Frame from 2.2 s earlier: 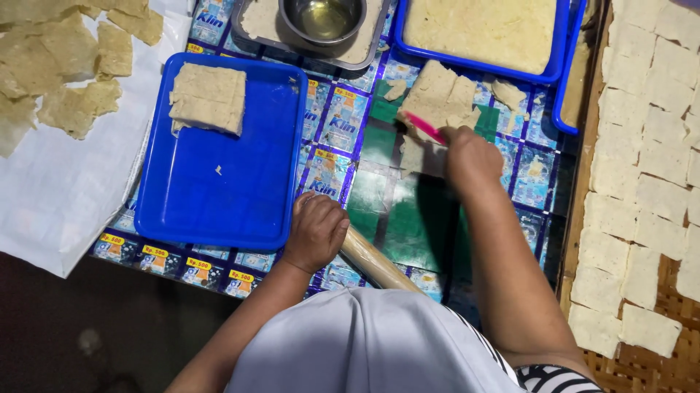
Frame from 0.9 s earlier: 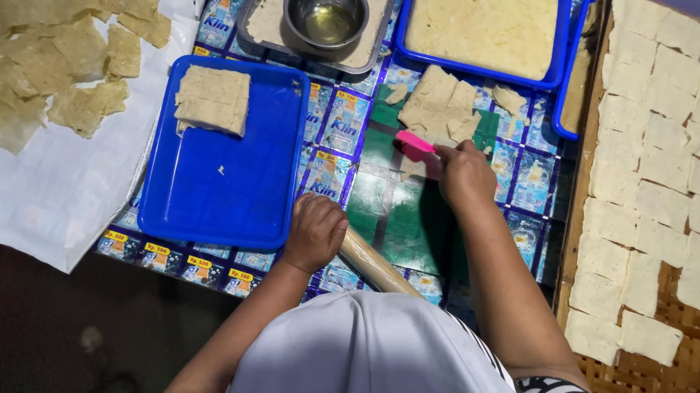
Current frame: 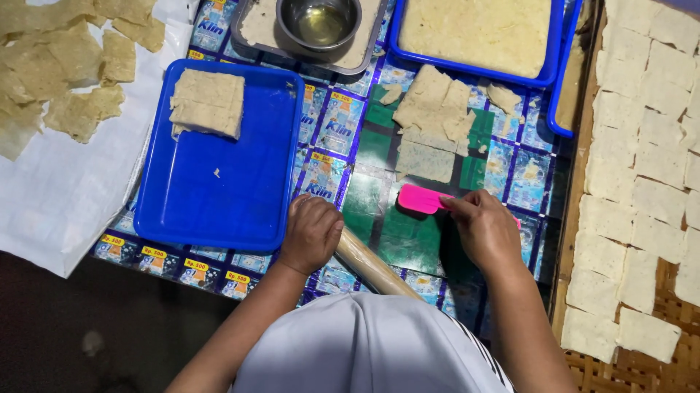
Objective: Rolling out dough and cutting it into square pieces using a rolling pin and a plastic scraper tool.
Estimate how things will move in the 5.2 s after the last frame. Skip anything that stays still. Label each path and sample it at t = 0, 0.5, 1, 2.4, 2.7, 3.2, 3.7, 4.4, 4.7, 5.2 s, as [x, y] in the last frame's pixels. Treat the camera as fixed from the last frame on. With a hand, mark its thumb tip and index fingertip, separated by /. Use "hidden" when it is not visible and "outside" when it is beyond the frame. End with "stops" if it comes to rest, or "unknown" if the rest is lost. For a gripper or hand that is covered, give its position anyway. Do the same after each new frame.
pink plastic spatula: [446, 203] [430, 200] [423, 212] [441, 202] [440, 197] [441, 200] [432, 198] [439, 186] [445, 187] [474, 180]
wooden rolling pin: [362, 259] [361, 260] [360, 259] [376, 265] stops
thin dough square: [425, 162] [425, 162] [425, 162] [443, 170] [429, 167] [422, 166] [375, 148] [386, 181] [379, 181] [429, 213]
left hand: [344, 222]/[340, 221] [344, 222]/[339, 222] [343, 223]/[339, 222] [429, 162]/[434, 163] [426, 141]/[424, 159] [413, 153]/[416, 154] [364, 127]/[367, 127] [381, 160]/[389, 161] [380, 165]/[387, 164] [417, 189]/[423, 189]
right hand: [457, 221]/[445, 208] [442, 219]/[432, 203] [428, 222]/[426, 211] [445, 205]/[452, 206] [443, 209]/[450, 210] [444, 202]/[446, 206] [431, 201]/[436, 203] [414, 190]/[415, 181] [427, 201]/[428, 191] [466, 218]/[458, 202]

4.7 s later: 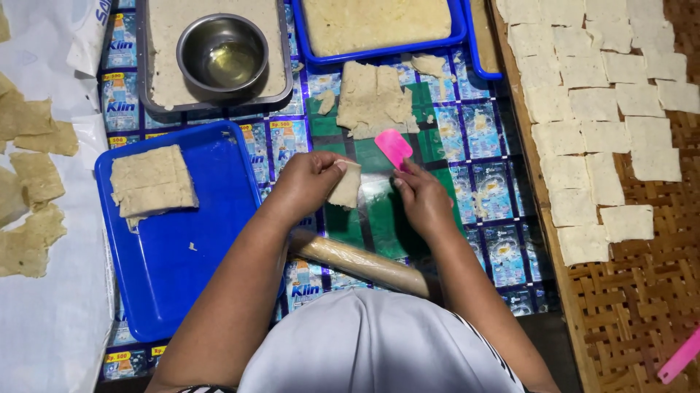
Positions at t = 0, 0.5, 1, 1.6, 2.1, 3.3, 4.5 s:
pink plastic spatula: [407, 164] [430, 147] [430, 147] [430, 147] [430, 147] [430, 147] [489, 130]
wooden rolling pin: [361, 263] [361, 263] [361, 263] [361, 263] [361, 263] [361, 263] [400, 266]
thin dough square: [346, 184] [403, 196] [475, 205] [657, 214] outside outside outside
left hand: [341, 169]/[347, 165] [383, 178]/[389, 175] [452, 192]/[452, 187] [630, 202]/[631, 199] [689, 185]/[685, 188] [583, 193]/[580, 184] [399, 274]/[385, 240]
right hand: [396, 184]/[394, 174] [437, 187]/[424, 175] [502, 199]/[495, 190] [681, 213]/[678, 208] outside outside [494, 148]/[495, 141]

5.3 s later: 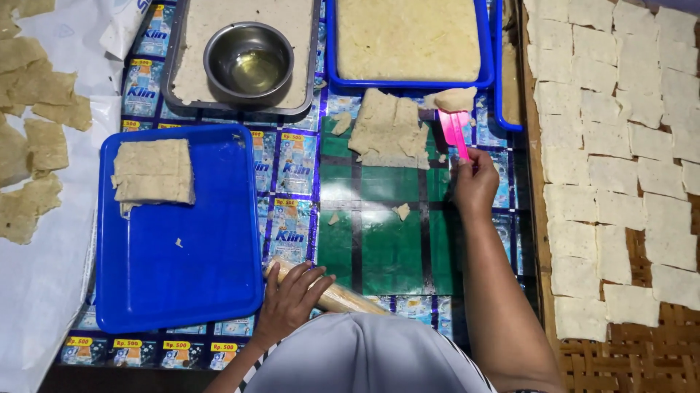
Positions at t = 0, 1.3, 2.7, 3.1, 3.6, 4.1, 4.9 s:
pink plastic spatula: [460, 146] hidden [452, 167] stops
wooden rolling pin: [334, 297] [386, 144] [381, 158] [381, 155] [370, 186] [385, 116] [381, 160]
ragged dough sheet: [389, 129] [383, 120] [380, 126] [381, 133] [378, 136] [382, 144] [382, 136]
left hand: [319, 297]/[330, 276] [354, 116]/[341, 121] [345, 140]/[333, 109] [345, 126]/[336, 94] [346, 197]/[340, 169] [356, 100]/[339, 99] [344, 140]/[335, 142]
right hand: [465, 163]/[463, 155] [436, 128]/[438, 131] [416, 133]/[431, 108] [415, 117]/[435, 76] [408, 205]/[417, 168] [428, 103]/[441, 111] [424, 142]/[430, 146]

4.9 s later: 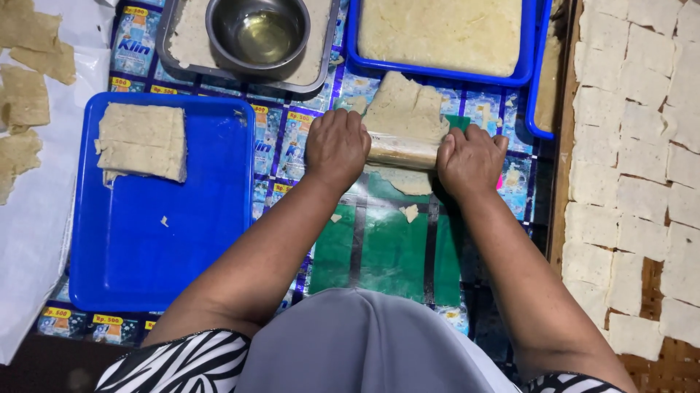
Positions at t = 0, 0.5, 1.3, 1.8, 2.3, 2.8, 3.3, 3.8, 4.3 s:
wooden rolling pin: [401, 152] [402, 167] [393, 185] [393, 185] [398, 149] [395, 188] [399, 149] [399, 150] [385, 182]
left hand: [365, 127]/[356, 129] [362, 140]/[361, 112] [362, 175]/[356, 137] [363, 173]/[356, 138] [367, 94]/[360, 52] [366, 188]/[356, 151] [370, 114]/[361, 74] [374, 111]/[362, 77] [357, 190]/[357, 157]
right hand: [447, 137]/[452, 143] [440, 138]/[453, 119] [435, 177]/[452, 147] [430, 177]/[447, 150] [441, 96]/[467, 63] [429, 193]/[457, 166] [436, 123]/[462, 92] [431, 124]/[460, 97] [414, 202]/[431, 174]

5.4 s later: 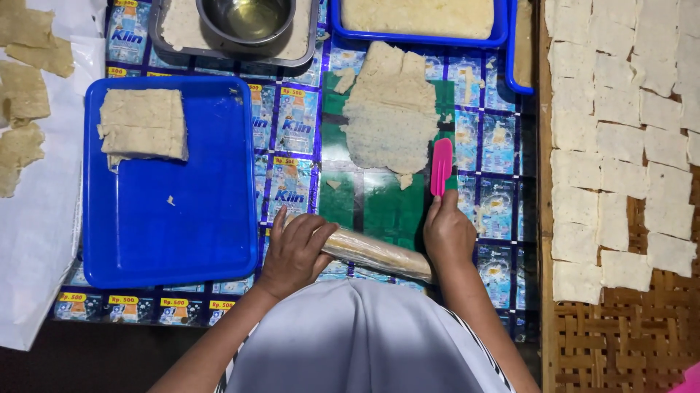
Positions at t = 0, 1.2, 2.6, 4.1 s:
pink plastic spatula: [440, 189] [420, 157] [328, 178] [479, 161]
wooden rolling pin: [359, 249] [356, 245] [332, 264] [356, 273]
left hand: [335, 250]/[336, 224] [334, 252]/[333, 223] [322, 270]/[318, 249] [336, 281]/[328, 247]
right hand: [437, 200]/[443, 205] [427, 180]/[436, 177] [369, 195]/[379, 193] [491, 161]/[489, 154]

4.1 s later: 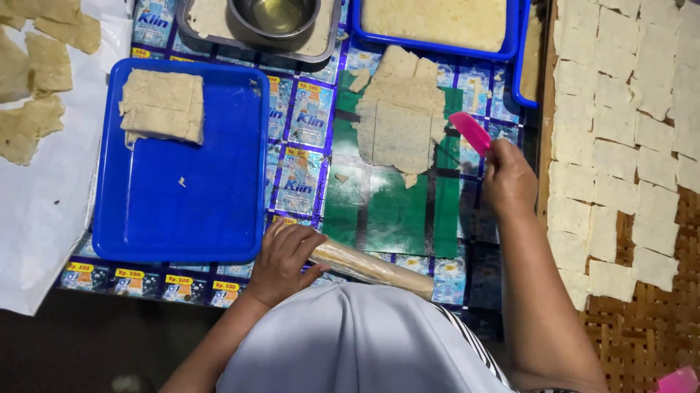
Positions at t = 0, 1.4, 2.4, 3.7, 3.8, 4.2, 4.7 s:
pink plastic spatula: [488, 150] [467, 163] [423, 157] [445, 172] [436, 169] [409, 191] [500, 147]
small dough scrap: [410, 180] [410, 180] [410, 180] [414, 178] [412, 178] [393, 199] [422, 182]
right hand: [492, 161]/[490, 154] [467, 168]/[467, 165] [427, 167]/[427, 162] [450, 180]/[448, 173] [439, 177]/[438, 173] [415, 201]/[414, 198] [503, 156]/[502, 149]

